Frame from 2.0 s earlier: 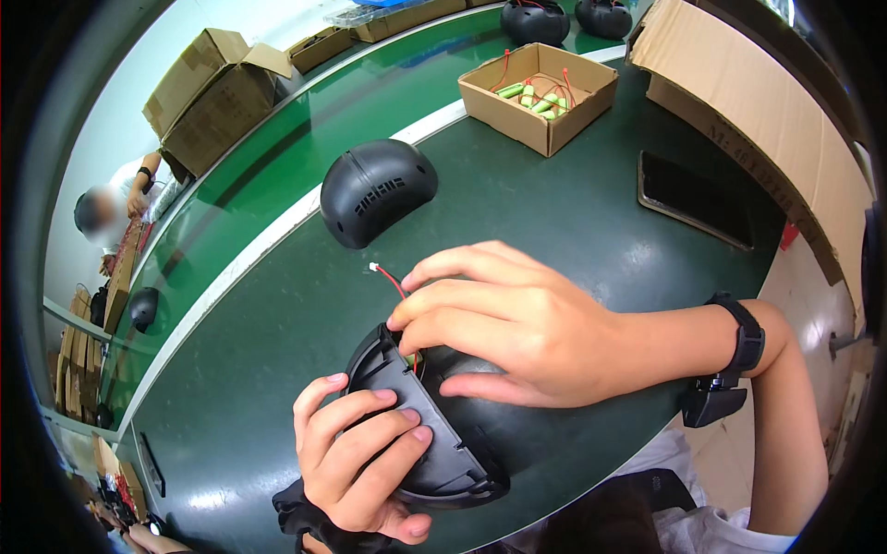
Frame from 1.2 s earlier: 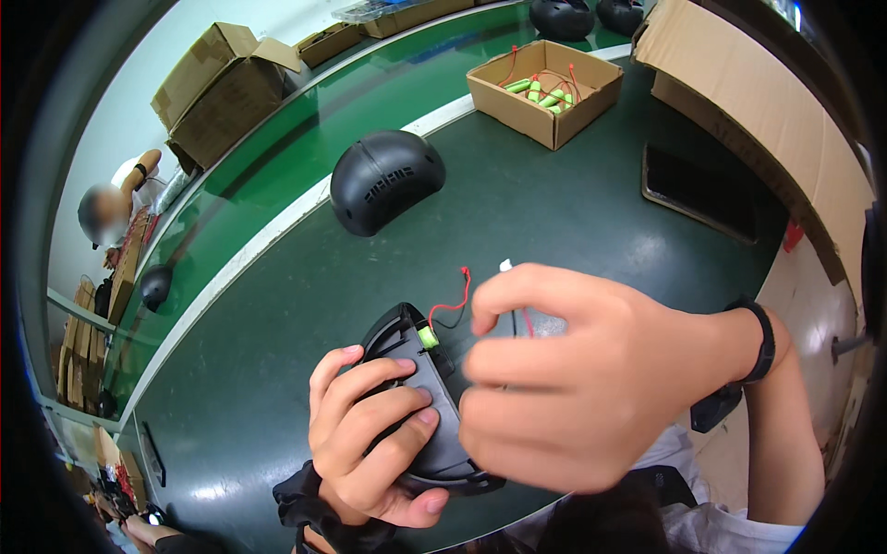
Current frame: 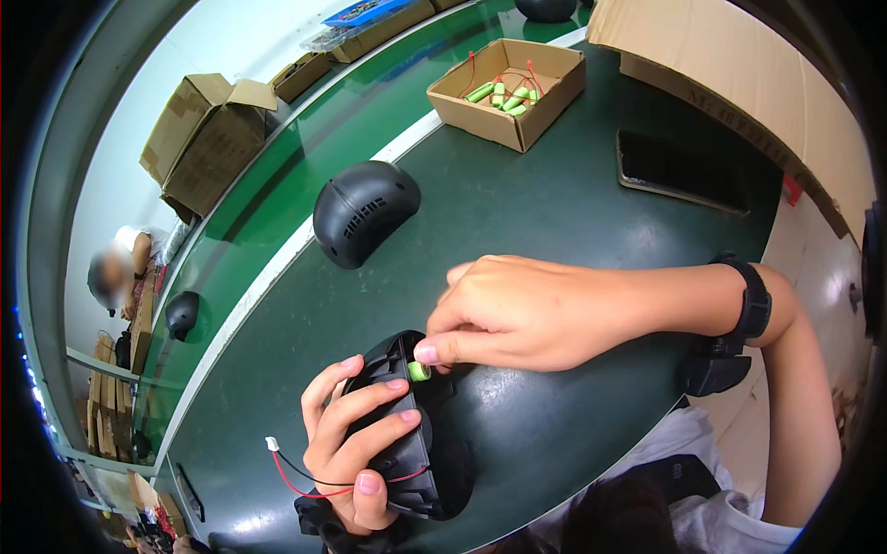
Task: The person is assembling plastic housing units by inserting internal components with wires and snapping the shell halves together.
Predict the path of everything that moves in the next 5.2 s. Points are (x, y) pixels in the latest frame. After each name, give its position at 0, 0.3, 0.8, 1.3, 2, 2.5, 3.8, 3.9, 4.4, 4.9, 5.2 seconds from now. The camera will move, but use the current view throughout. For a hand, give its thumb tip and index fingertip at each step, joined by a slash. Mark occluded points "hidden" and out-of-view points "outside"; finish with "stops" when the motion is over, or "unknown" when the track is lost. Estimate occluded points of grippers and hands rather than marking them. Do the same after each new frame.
black housing half with battery and wires: (413, 429) (414, 433) (415, 435) (432, 470) (429, 446) (429, 451) (414, 432) (418, 433) (432, 440) (435, 444) (446, 451)
black vented shell cover: (364, 211) (364, 211) (364, 211) (364, 211) (364, 211) (364, 211) (474, 259) (505, 289) (523, 419) (523, 426) (525, 433)
left hand: (379, 472)/(416, 411) (383, 479)/(417, 417) (376, 469)/(410, 406) (411, 490)/(436, 416) (382, 491)/(408, 405) (378, 488)/(414, 419) (379, 460)/(401, 390) (386, 458)/(404, 392) (421, 466)/(430, 400) (434, 478)/(451, 410) (433, 482)/(447, 414)
right hand: (433, 354)/(475, 355) (444, 370)/(449, 349) (483, 352)/(489, 335) (411, 400)/(412, 378) (432, 389)/(388, 361) (422, 397)/(368, 368) (531, 255)/(447, 212) (579, 281)/(488, 244) (550, 467)/(479, 302) (508, 446)/(427, 320) (463, 339)/(410, 352)

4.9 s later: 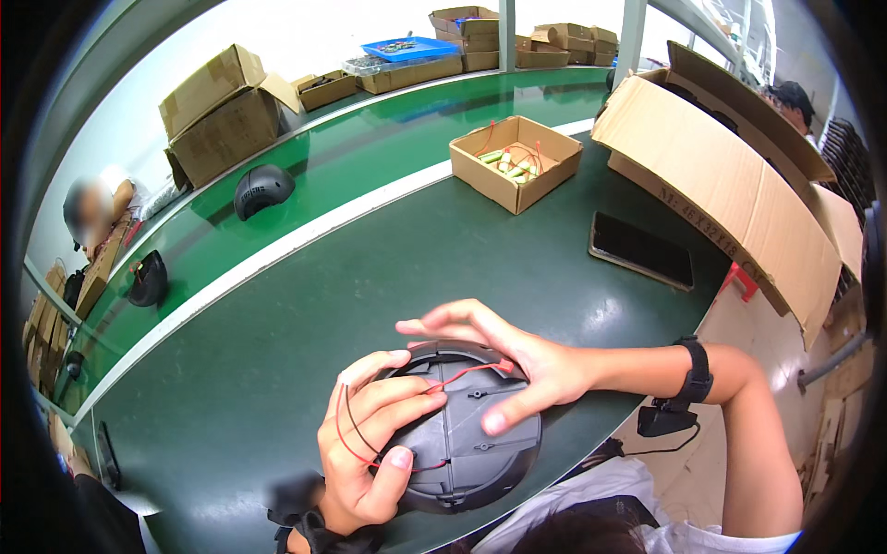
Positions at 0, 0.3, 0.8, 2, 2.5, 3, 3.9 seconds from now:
black housing half with battery and wires: (413, 432) (420, 442) (391, 415) (377, 121) (400, 110) stops
black vented shell cover: (492, 427) (494, 431) (474, 411) (405, 128) stops
black housing half with battery and wires: (147, 280) (147, 280) (147, 280) (147, 280) (147, 280) (147, 280) (257, 321)
black vented shell cover: (263, 190) (263, 190) (263, 190) (263, 190) (263, 190) (287, 200) (352, 205)
left hand: (418, 455)/(439, 396) (414, 460)/(435, 398) (368, 426)/(352, 343) (312, 385)/(338, 352) (326, 391)/(358, 374) (346, 388)/(357, 377) (219, 365)/(224, 336)
right hand: (485, 434)/(424, 321) (461, 334)/(403, 347) (465, 322)/(408, 324) (432, 89)/(432, 99) (342, 126)/(331, 101) (363, 204)/(314, 182) (318, 358)/(332, 344)

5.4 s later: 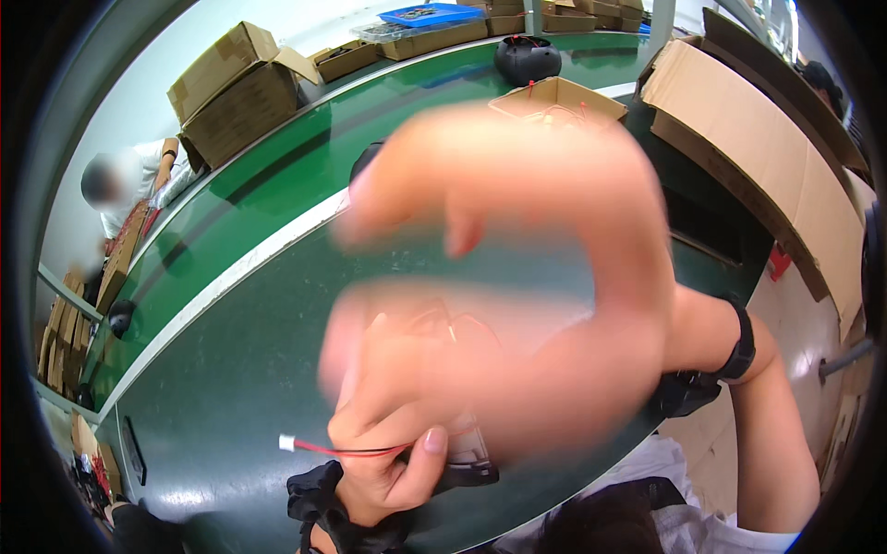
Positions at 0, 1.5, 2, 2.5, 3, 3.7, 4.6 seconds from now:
black housing half with battery and wires: (457, 457) (493, 387) (484, 387) (482, 398) (441, 383) (386, 383) (431, 381)
black vented shell cover: (364, 161) (364, 161) (364, 161) (364, 161) (388, 184) (468, 329) (511, 383)
left hand: (431, 414)/(454, 373) (420, 429)/(439, 350) (402, 424)/(436, 361) (407, 432)/(450, 374) (380, 401)/(410, 348) (374, 377)/(399, 331) (417, 410)/(443, 366)
right hand: (448, 316)/(455, 265) (467, 357)/(404, 312) (453, 367)/(403, 309) (466, 365)/(405, 316) (365, 178)/(365, 142) (503, 304)/(433, 239) (491, 379)/(430, 296)

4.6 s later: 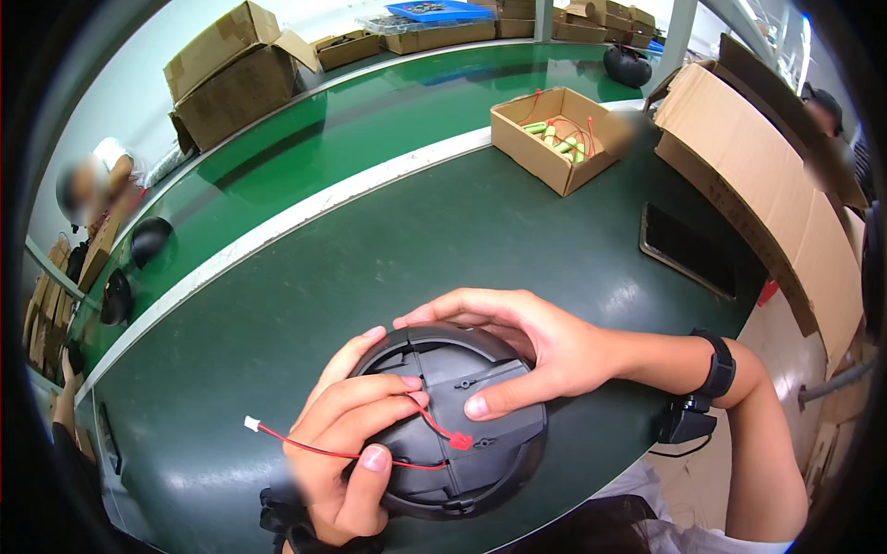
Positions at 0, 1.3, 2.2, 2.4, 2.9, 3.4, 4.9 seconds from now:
black housing half with battery and wires: (402, 427) (388, 365) (392, 370) (385, 365) (287, 81) (420, 48) (420, 48)
black vented shell cover: (488, 413) (439, 429) (414, 450) (413, 449) (371, 137) (413, 113) (413, 113)
black housing half with battery and wires: (115, 298) (115, 298) (115, 298) (115, 298) (115, 298) (115, 298) (382, 380)
left hand: (388, 445)/(416, 397) (265, 430)/(320, 326) (283, 480)/(314, 335) (292, 481)/(312, 332) (330, 400)/(341, 378) (375, 395)/(350, 424) (396, 437)/(370, 400)
right hand: (467, 411)/(407, 316) (483, 312)/(448, 275) (479, 490)/(408, 292) (478, 469)/(399, 296) (349, 149)/(414, 76) (266, 174)/(257, 113) (422, 364)/(403, 323)

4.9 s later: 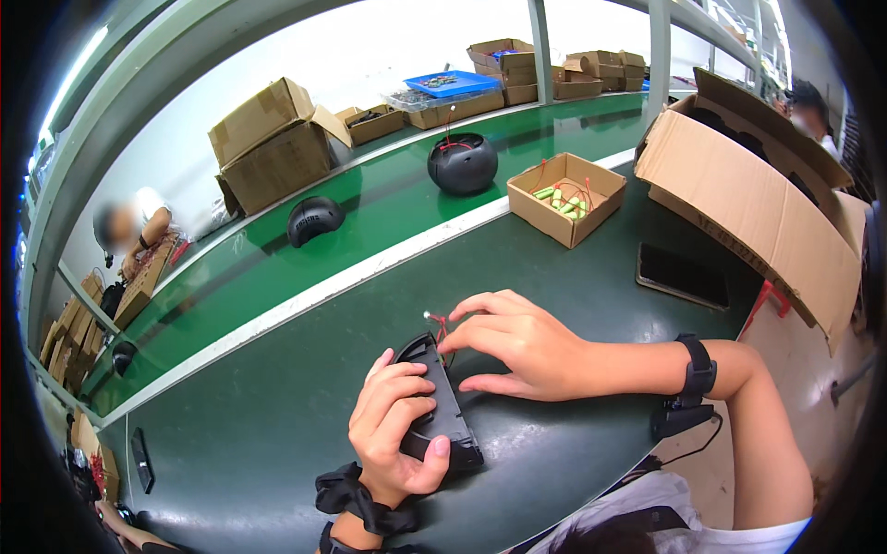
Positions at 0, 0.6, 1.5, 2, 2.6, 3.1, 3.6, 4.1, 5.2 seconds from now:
black housing half with battery and wires: (432, 406) (441, 407) (441, 418) (443, 434) (448, 436) (451, 432) (418, 424) (424, 415) (452, 437)
black vented shell cover: (315, 219) (315, 219) (315, 219) (315, 219) (315, 219) (315, 219) (409, 179) (434, 195) (522, 388)
left hand: (453, 433)/(431, 407) (452, 435)/(433, 403) (436, 433)/(446, 410) (442, 439)/(463, 393) (441, 439)/(462, 385) (447, 424)/(464, 384) (410, 422)/(426, 390) (413, 409)/(428, 371) (453, 441)/(471, 394)
right hand: (469, 382)/(455, 348) (481, 406)/(478, 394) (478, 361)/(463, 333) (502, 393)/(509, 385) (476, 385)/(436, 356) (478, 380)/(441, 353) (397, 181)/(406, 154) (412, 173)/(437, 169) (495, 374)/(474, 336)

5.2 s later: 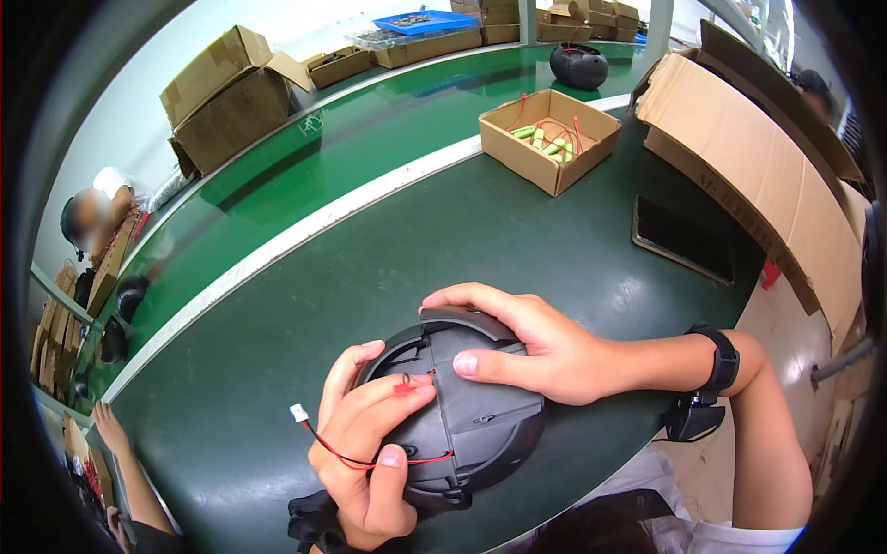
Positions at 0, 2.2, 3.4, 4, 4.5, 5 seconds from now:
black housing half with battery and wires: (413, 422) (414, 418) (406, 390) (393, 357) (382, 366) (349, 124)
black vented shell cover: (485, 395) (488, 406) (461, 447) (440, 413) (367, 470) (363, 148)
left hand: (402, 452)/(423, 390) (372, 435)/(398, 356) (492, 493)/(315, 373) (393, 481)/(343, 318) (304, 518)/(313, 335) (394, 352)/(403, 386)
right hand: (455, 362)/(430, 309) (482, 339)/(405, 317) (492, 308)/(416, 305) (502, 465)/(411, 287) (480, 474)/(419, 300) (349, 160)/(400, 93)

